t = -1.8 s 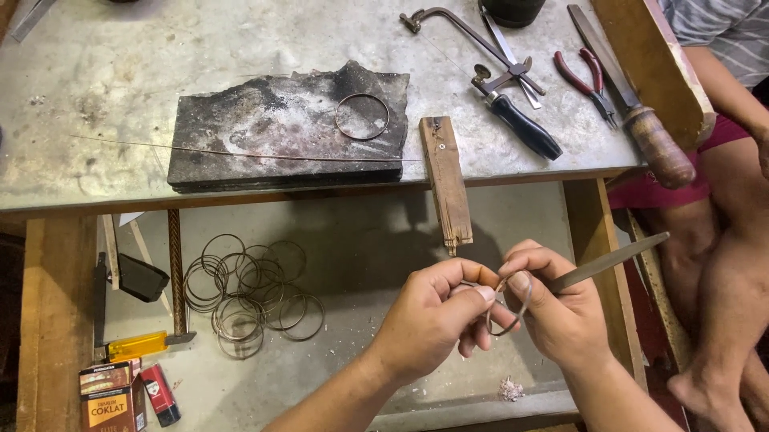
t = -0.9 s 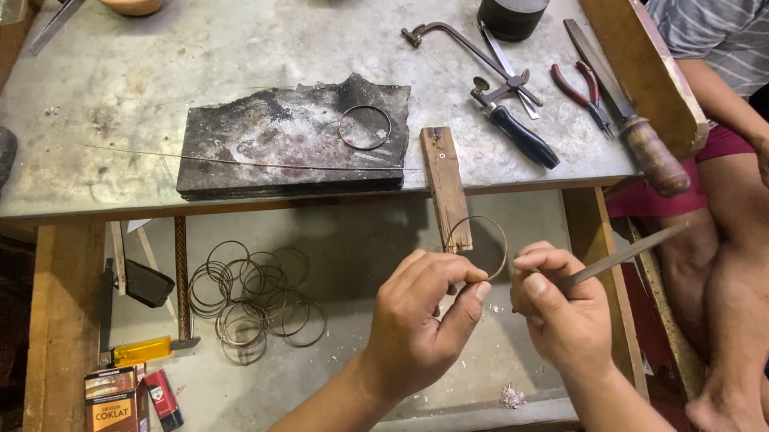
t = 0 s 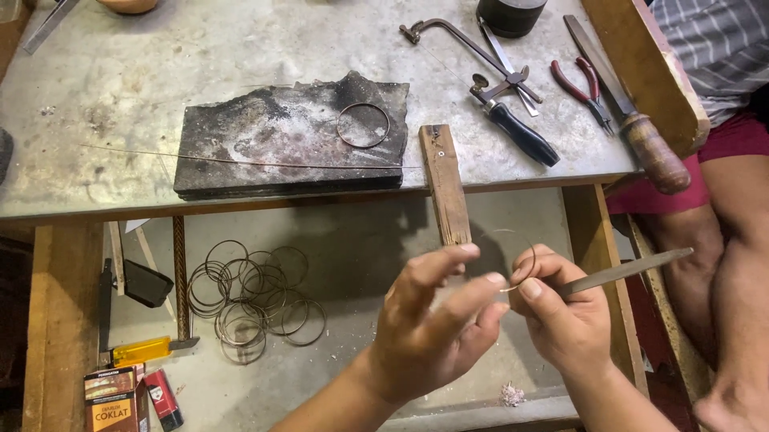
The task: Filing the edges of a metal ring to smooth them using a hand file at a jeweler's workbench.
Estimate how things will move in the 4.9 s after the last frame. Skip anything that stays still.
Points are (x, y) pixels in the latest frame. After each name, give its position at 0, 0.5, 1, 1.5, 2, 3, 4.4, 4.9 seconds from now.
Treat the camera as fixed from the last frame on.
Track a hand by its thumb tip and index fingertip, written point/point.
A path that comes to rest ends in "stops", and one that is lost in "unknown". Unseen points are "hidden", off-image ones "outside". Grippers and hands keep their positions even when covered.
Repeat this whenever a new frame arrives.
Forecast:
thin metal ring: (502, 260) (521, 260) (512, 262) (476, 240) (470, 233) stops
flat hand file without handle: (610, 275) (649, 292) (637, 281) (574, 223) (529, 288) (501, 273) (465, 244) (472, 251)
left hand: (494, 302)/(493, 284) (489, 296)/(469, 239) (490, 293)/(477, 242) (460, 265)/(470, 244) (462, 264)/(473, 241) (460, 252)/(465, 226) stops
right hand: (530, 285)/(519, 284) (545, 293)/(532, 289) (538, 288)/(529, 291) (533, 254)/(519, 238) (543, 341)/(543, 301) (533, 313)/(516, 283) (496, 277)/(484, 257) (506, 280)/(495, 260)

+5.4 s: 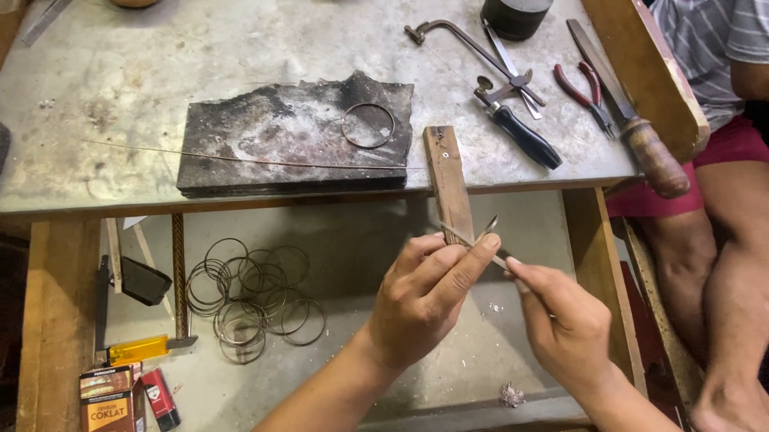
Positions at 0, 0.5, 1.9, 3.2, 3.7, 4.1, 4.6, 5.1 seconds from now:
thin metal ring: (481, 236) (479, 234) (483, 271) (483, 285) (477, 293) (491, 302) (509, 305) (520, 304)
flat hand file without handle: (493, 257) (470, 248) (560, 227) (522, 236) (550, 230) (552, 236) (556, 238) (558, 236)
left hand: (462, 257)/(489, 241) (466, 257)/(482, 239) (475, 279)/(477, 266) (471, 283)/(476, 276) (477, 281)/(486, 277) (491, 293)/(495, 303) (479, 289)/(500, 293) (490, 293)/(495, 304)
right hand: (523, 285)/(511, 265) (501, 277)/(490, 258) (510, 271)/(498, 258) (495, 282)/(496, 300) (510, 270)/(492, 260) (508, 275)/(492, 267) (509, 276)/(496, 276) (508, 274)/(496, 274)

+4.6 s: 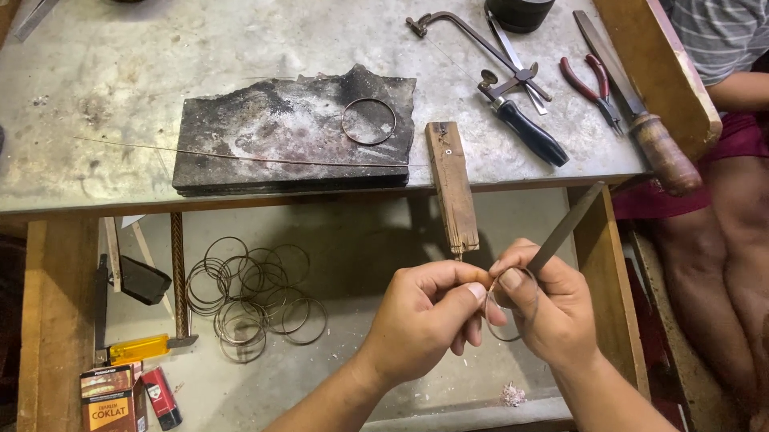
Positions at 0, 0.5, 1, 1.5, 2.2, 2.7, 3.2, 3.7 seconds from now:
thin metal ring: (511, 305) (522, 304) (496, 263) (512, 283) (511, 292) (508, 288) stops
flat hand file without handle: (559, 236) (561, 235) (591, 215) (597, 254) (591, 271) (588, 271) (605, 265) (595, 270)
left hand: (479, 289)/(501, 293) (491, 293)/(496, 304) (498, 297)/(497, 298) (512, 311)/(510, 306) (502, 303)/(509, 298) (501, 301)/(504, 298) (499, 297)/(501, 291) (499, 297)/(502, 291)
right hand: (510, 275)/(497, 275) (509, 273)/(497, 273) (546, 252)/(531, 226) (533, 280)/(520, 263) (530, 285)/(521, 288) (528, 284)/(518, 285) (534, 277)/(524, 276) (529, 279)/(522, 280)

